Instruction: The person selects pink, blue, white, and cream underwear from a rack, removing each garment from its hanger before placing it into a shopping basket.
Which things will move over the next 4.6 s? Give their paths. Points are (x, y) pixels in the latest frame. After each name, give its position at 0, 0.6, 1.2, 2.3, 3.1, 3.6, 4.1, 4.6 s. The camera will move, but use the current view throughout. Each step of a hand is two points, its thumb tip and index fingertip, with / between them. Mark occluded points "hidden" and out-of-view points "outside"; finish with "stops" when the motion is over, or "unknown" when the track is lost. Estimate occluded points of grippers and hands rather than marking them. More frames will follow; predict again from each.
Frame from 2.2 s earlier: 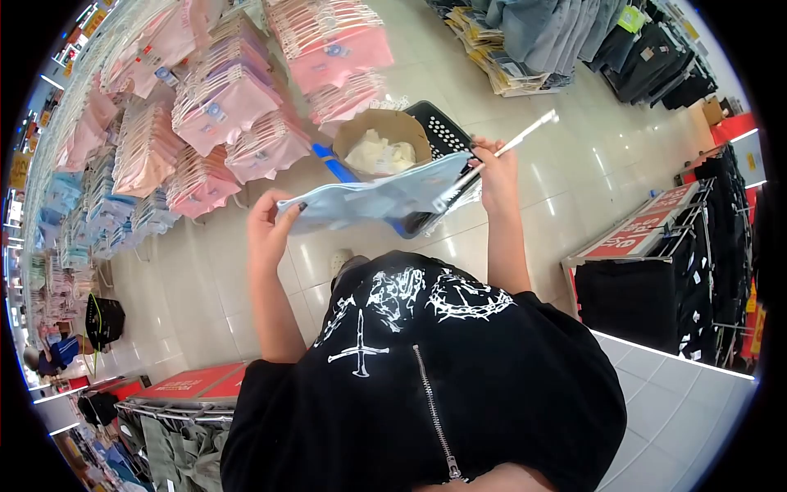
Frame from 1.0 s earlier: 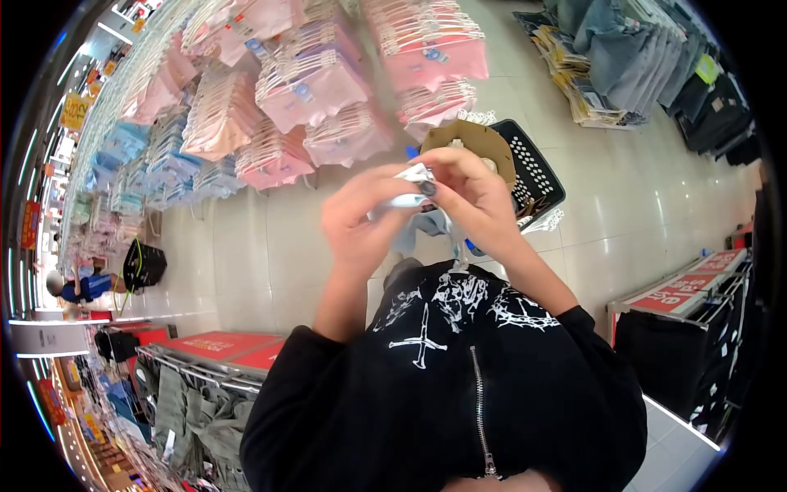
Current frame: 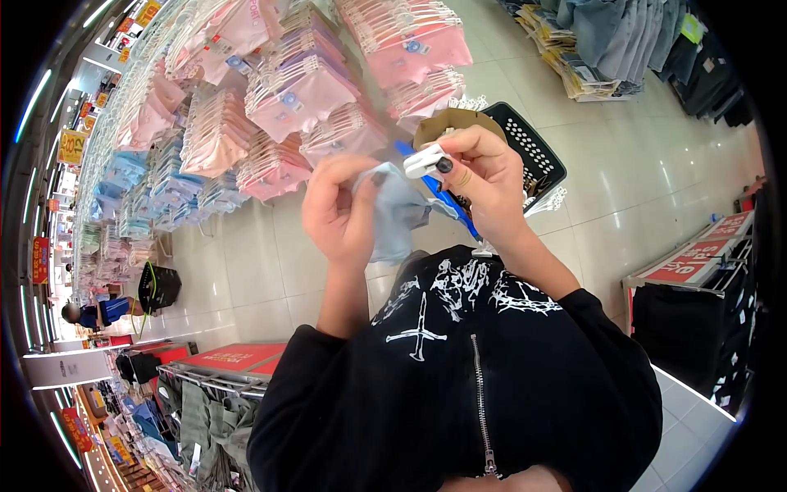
light blue underwear: (393, 215) (417, 218) (415, 223) (358, 212) (313, 254) (230, 274) (203, 306) (171, 280)
white plastic clip hanger: (445, 184) (442, 182) (439, 182) (339, 182) (297, 270) (227, 287) (206, 323) (172, 295)
left hand: (373, 174)/(369, 163) (404, 173)/(398, 162) (406, 173)/(399, 163) (252, 216)/(258, 210) (287, 253)/(286, 247) (219, 264)/(221, 261) (192, 300)/(196, 301) (163, 280)/(167, 281)
right hand: (441, 167)/(439, 152) (441, 169)/(439, 157) (435, 160)/(428, 144) (455, 192)/(436, 175) (307, 232)/(306, 233) (220, 250)/(217, 246) (190, 289)/(190, 284) (161, 269)/(162, 269)

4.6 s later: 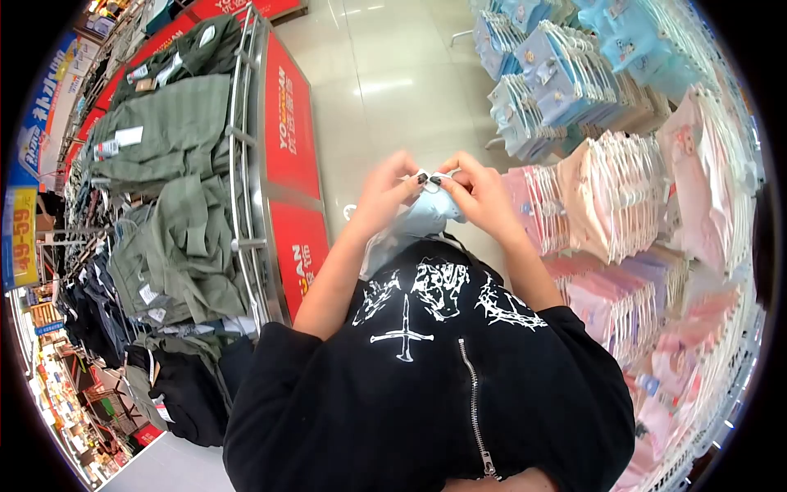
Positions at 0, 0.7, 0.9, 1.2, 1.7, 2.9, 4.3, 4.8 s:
light blue underwear: (421, 215) (462, 93) (447, 53) (402, 2) outside outside outside outside
white plastic clip hanger: (387, 215) (443, 72) (433, 32) outside outside outside outside outside
left hand: (421, 178)/(418, 178) (427, 42)/(428, 42) (362, 39)/(362, 40) outside/(340, 1) outside outside outside outside
right hand: (447, 181)/(447, 175) (484, 57)/(477, 58) (503, 23)/(496, 24) outside outside outside outside outside

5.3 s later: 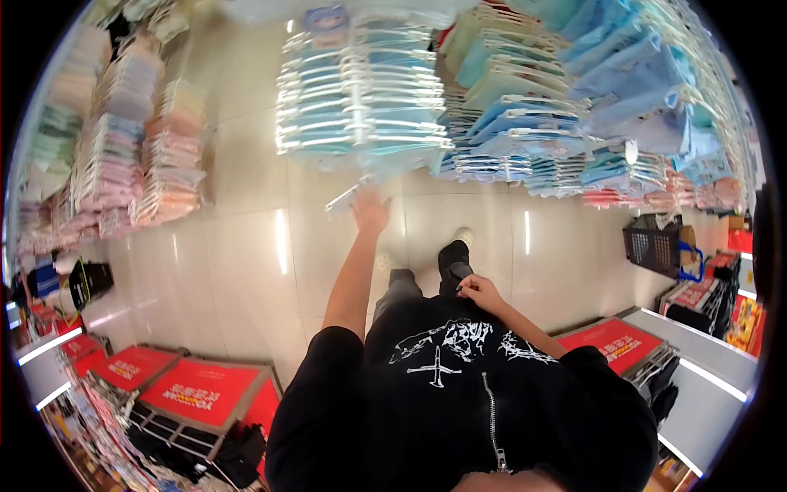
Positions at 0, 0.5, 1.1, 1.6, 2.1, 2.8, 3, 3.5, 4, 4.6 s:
left hand: (389, 201)/(368, 180) (382, 179)/(363, 162) (571, 291)/(579, 277) (637, 330)/(641, 334) (666, 338)/(669, 335) (693, 330)/(696, 323) (696, 322)/(698, 314) (713, 282)/(713, 278) (685, 258)/(683, 253) (715, 251)/(713, 245)
right hand: (462, 290)/(461, 288) (493, 298)/(493, 297) (601, 290)/(588, 287) (633, 324)/(629, 323) (663, 332)/(661, 331) (697, 324)/(693, 331) (699, 317)/(695, 324) (713, 295)/(711, 301) (698, 287)/(697, 289) (671, 270)/(669, 270)

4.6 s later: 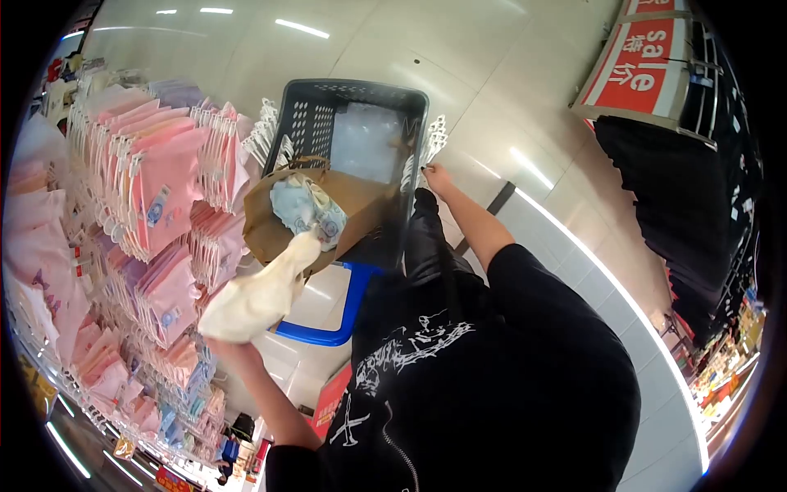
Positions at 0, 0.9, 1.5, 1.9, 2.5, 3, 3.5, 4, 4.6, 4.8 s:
cream underwear: (256, 299) (214, 383) (247, 426) (296, 447) (292, 441) (298, 432) (277, 442) (305, 443) (301, 436) (295, 428)
white plastic clip hanger: (424, 154) (429, 165) (256, 453) (269, 453) (281, 444) (283, 445) (289, 461) (295, 463) (315, 457) (319, 451)
left hand: (220, 324)/(211, 310) (203, 443)/(185, 445) (243, 451)/(238, 451) (267, 448)/(267, 439) (293, 447)/(275, 436) (284, 443)/(283, 440) (285, 457)/(287, 456) (290, 460)/(292, 459) (312, 454)/(316, 453) (318, 450)/(321, 448)
right hand: (424, 170)/(427, 166) (432, 148)/(429, 146) (247, 453)/(238, 449) (277, 454)/(272, 456) (273, 446)/(269, 443) (300, 401)/(286, 394) (302, 441)/(286, 438) (302, 433)/(306, 429) (278, 424)/(277, 421) (264, 428)/(268, 423)

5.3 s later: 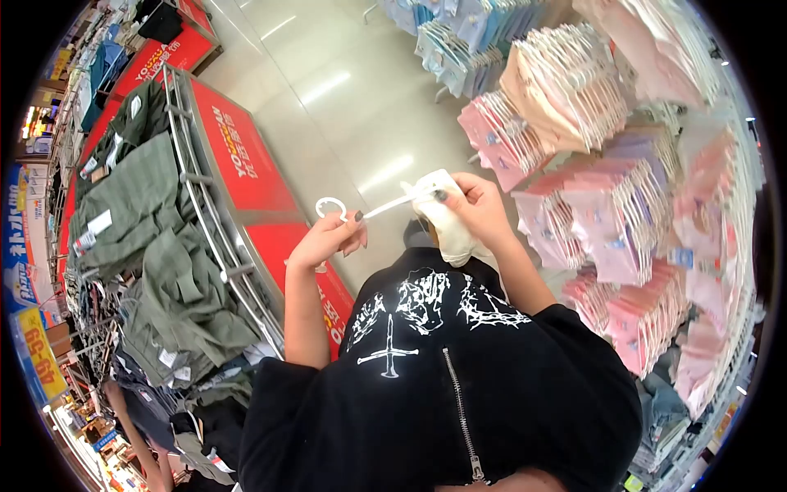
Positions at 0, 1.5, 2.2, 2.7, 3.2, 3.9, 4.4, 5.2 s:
cream underwear: (446, 221) outside outside outside outside outside outside outside
white plastic clip hanger: (357, 218) (210, 21) outside outside outside outside outside outside
left hand: (359, 217)/(357, 240) (221, 2)/(229, 3) outside outside outside outside outside outside
right hand: (442, 188)/(434, 189) outside outside outside outside outside outside outside

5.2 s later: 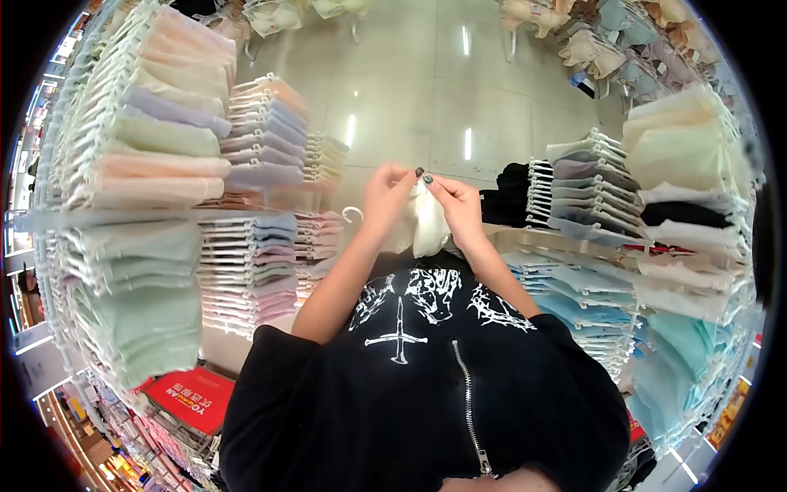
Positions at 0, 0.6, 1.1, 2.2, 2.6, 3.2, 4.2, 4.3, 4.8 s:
cream underwear: (427, 221) (439, 63) (482, 5) (564, 7) (613, 21) (660, 65) (692, 93) (695, 98) (718, 141)
white plastic clip hanger: (381, 212) (407, 48) outside (583, 14) (621, 30) (666, 76) (697, 105) (700, 110) (721, 150)
left hand: (413, 176)/(409, 180) (398, 47)/(399, 54) (459, 10)/(466, 2) outside (617, 19)/(618, 18) (664, 60)/(665, 63) (697, 92)/(697, 93) (699, 98)/(699, 99) (720, 142)/(719, 138)
right hand: (428, 186)/(422, 181) (448, 47)/(450, 45) outside (597, 49)/(602, 57) (619, 28)/(622, 30) (669, 76)/(668, 75) (693, 100)/(693, 101) (696, 104)/(696, 106) (721, 151)/(722, 153)

